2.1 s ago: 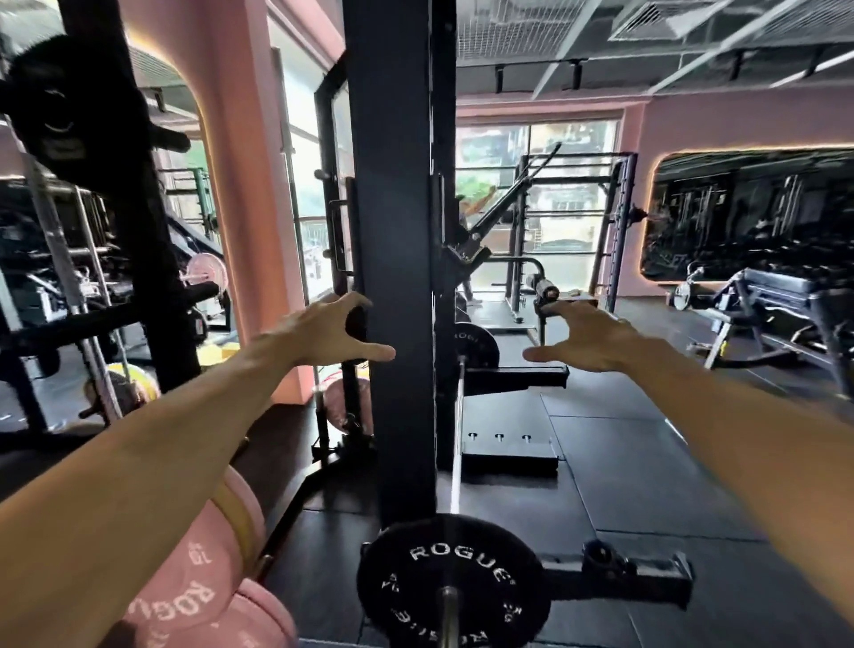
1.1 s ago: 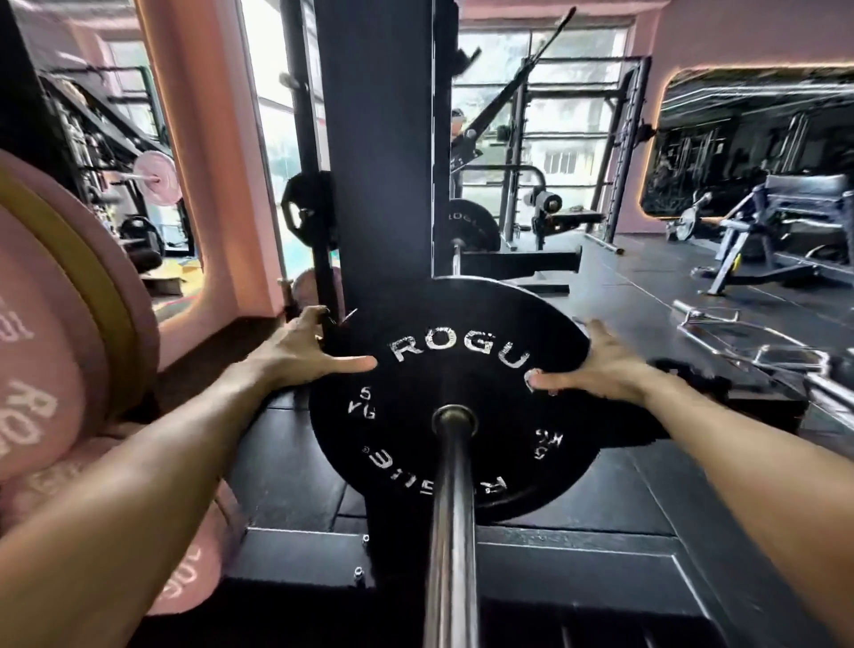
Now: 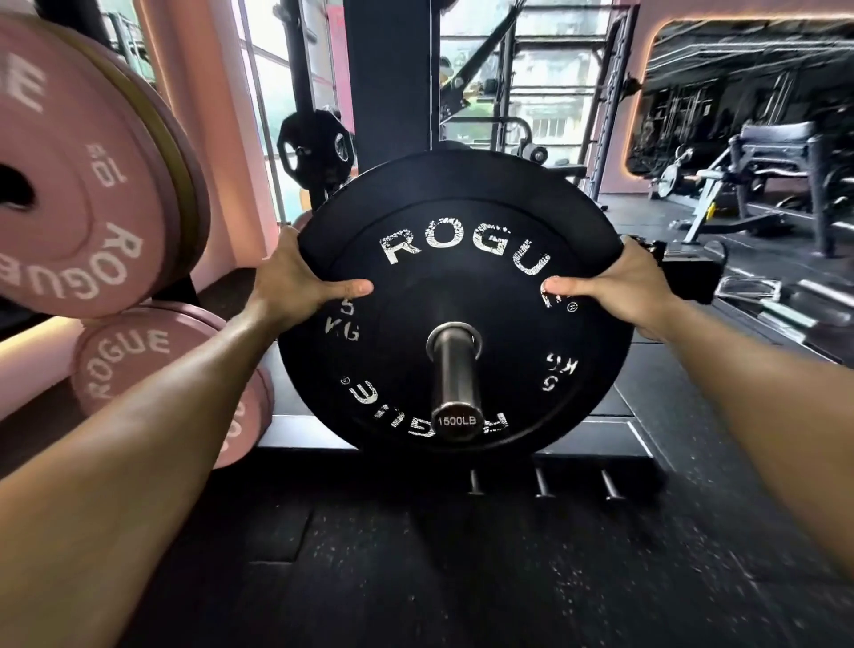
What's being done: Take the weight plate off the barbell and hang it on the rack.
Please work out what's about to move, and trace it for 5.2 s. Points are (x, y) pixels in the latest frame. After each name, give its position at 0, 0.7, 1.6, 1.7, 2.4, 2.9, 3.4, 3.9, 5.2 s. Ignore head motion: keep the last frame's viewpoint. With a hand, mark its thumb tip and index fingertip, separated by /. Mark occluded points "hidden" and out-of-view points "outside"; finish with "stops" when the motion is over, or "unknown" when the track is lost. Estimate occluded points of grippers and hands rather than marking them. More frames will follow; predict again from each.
black Rogue 5 kg weight plate: (455, 321) (455, 437) hidden hidden hidden hidden outside outside outside
left hand: (370, 285)/(313, 232) (279, 347)/(220, 251) unknown
right hand: (543, 290)/(567, 257) (651, 367)/(660, 288) unknown

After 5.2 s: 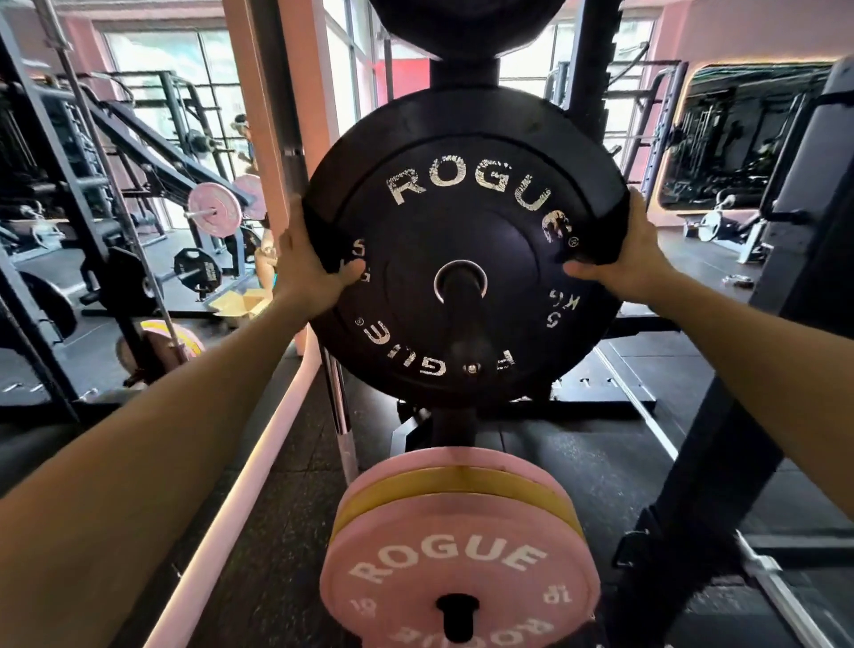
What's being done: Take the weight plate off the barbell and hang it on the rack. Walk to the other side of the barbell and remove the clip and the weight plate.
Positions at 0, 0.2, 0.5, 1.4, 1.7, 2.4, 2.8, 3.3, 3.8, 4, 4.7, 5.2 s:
left hand: (367, 277)/(309, 222) (379, 437)/(349, 400) outside unknown
right hand: (564, 280)/(613, 213) (578, 449)/(599, 398) outside unknown

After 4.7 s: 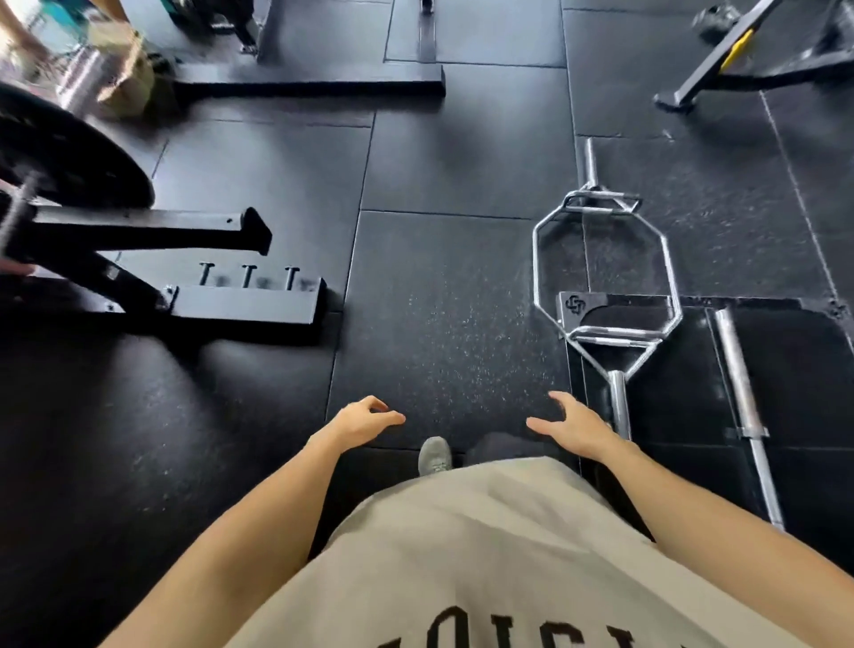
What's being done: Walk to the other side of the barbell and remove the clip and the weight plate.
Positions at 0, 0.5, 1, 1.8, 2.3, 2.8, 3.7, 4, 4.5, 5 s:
left hand: (403, 415)/(388, 412) (413, 224)/(398, 233) (389, 112)/(379, 129) outside/(291, 2) outside outside outside outside outside (55, 103)/(80, 126)
right hand: (526, 419)/(549, 393) (510, 227)/(527, 223) (464, 85)/(475, 88) outside outside outside outside outside outside outside

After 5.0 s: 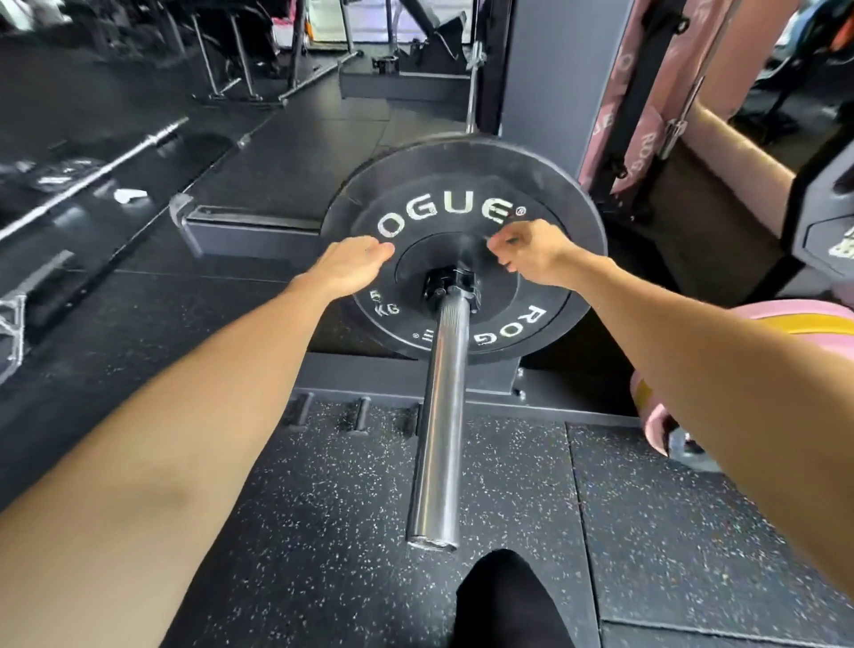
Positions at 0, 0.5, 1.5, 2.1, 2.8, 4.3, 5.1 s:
black barbell clip: (452, 289) (452, 287) (456, 282) (458, 291) (454, 286) (446, 493) (269, 422)
left hand: (387, 246)/(380, 270) (415, 290)/(426, 316) (428, 264)/(429, 281) (448, 264)/(434, 274) (433, 264)/(426, 282) (431, 487)/(436, 484) (229, 457)/(224, 398)
right hand: (493, 241)/(492, 251) (470, 276)/(480, 291) (494, 289)/(486, 301) (471, 274)/(481, 305) (466, 265)/(472, 304) (486, 481)/(476, 540) (286, 392)/(301, 417)

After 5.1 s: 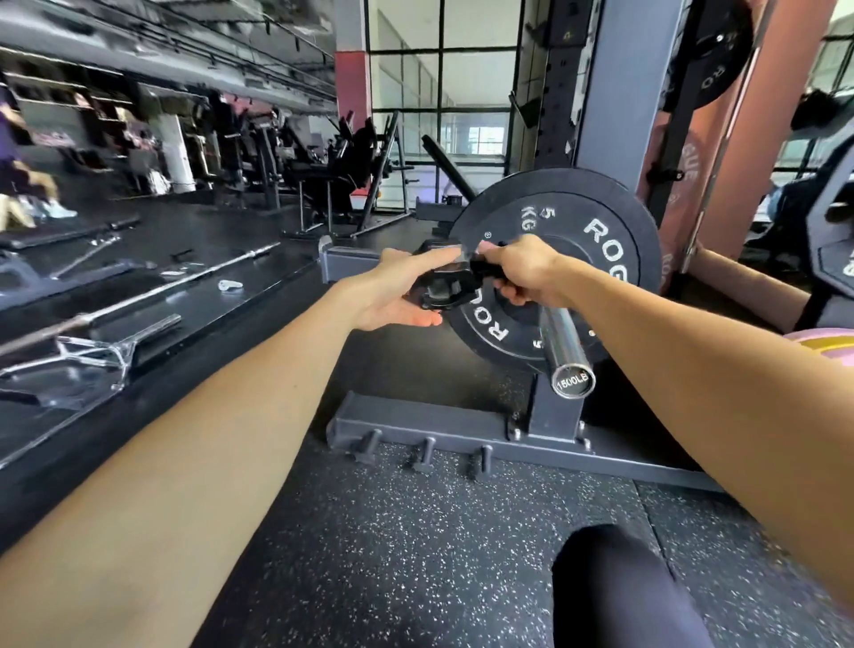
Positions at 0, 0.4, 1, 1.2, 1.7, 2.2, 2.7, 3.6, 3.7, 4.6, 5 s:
black Rogue 5 kg weight plate: (552, 271) (552, 271) (552, 271) (552, 271) (552, 271) (552, 271) (552, 271) (540, 279) (541, 280) (550, 308) (558, 332)
black barbell clip: (452, 281) (398, 217) (395, 240) stops
left hand: (459, 251)/(427, 260) (408, 218)/(387, 204) (401, 245)/(391, 234) (401, 252)/(392, 240) (398, 256)/(365, 225) (387, 259)/(369, 244) (433, 268)/(410, 251) (492, 258)/(444, 224) (491, 255)/(448, 230) (481, 302)/(430, 275) (474, 333)/(417, 299)
right hand: (478, 244)/(484, 264) (421, 201)/(428, 207) (422, 236)/(422, 233) (421, 242)/(420, 239) (416, 233)/(420, 241) (394, 246)/(406, 236) (447, 265)/(461, 246) (602, 262)/(660, 240) (603, 259)/(655, 246) (632, 277)/(670, 257) (665, 311)/(705, 278)

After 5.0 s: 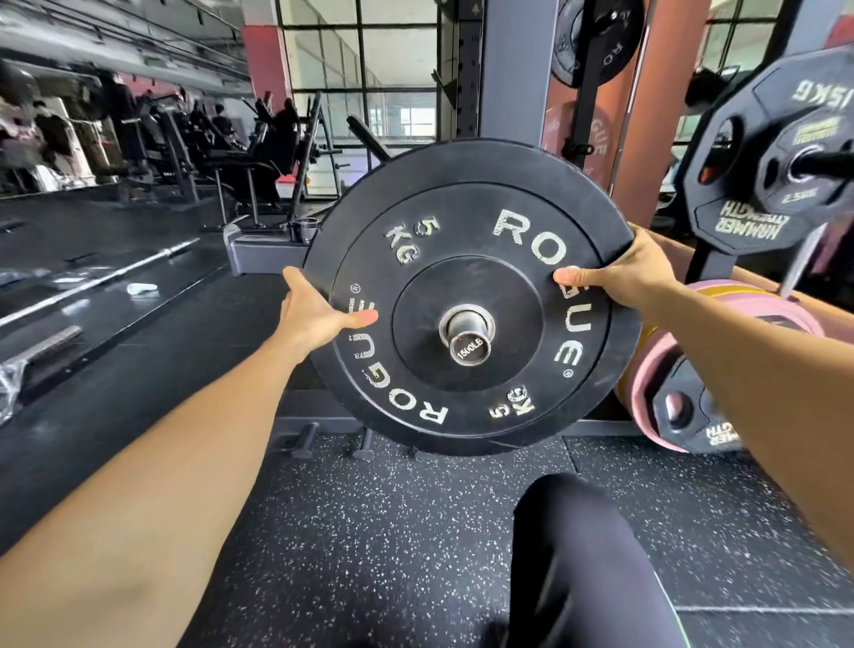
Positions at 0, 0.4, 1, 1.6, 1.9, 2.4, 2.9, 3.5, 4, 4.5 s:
black Rogue 5 kg weight plate: (470, 307) (472, 327) (469, 248) (498, 42) outside outside outside outside outside outside
left hand: (377, 316)/(316, 285) (370, 333)/(305, 294) (342, 228)/(260, 178) outside outside outside outside outside outside outside
right hand: (551, 277)/(590, 243) (570, 296)/(606, 252) (612, 187)/(637, 165) outside outside outside outside outside outside outside

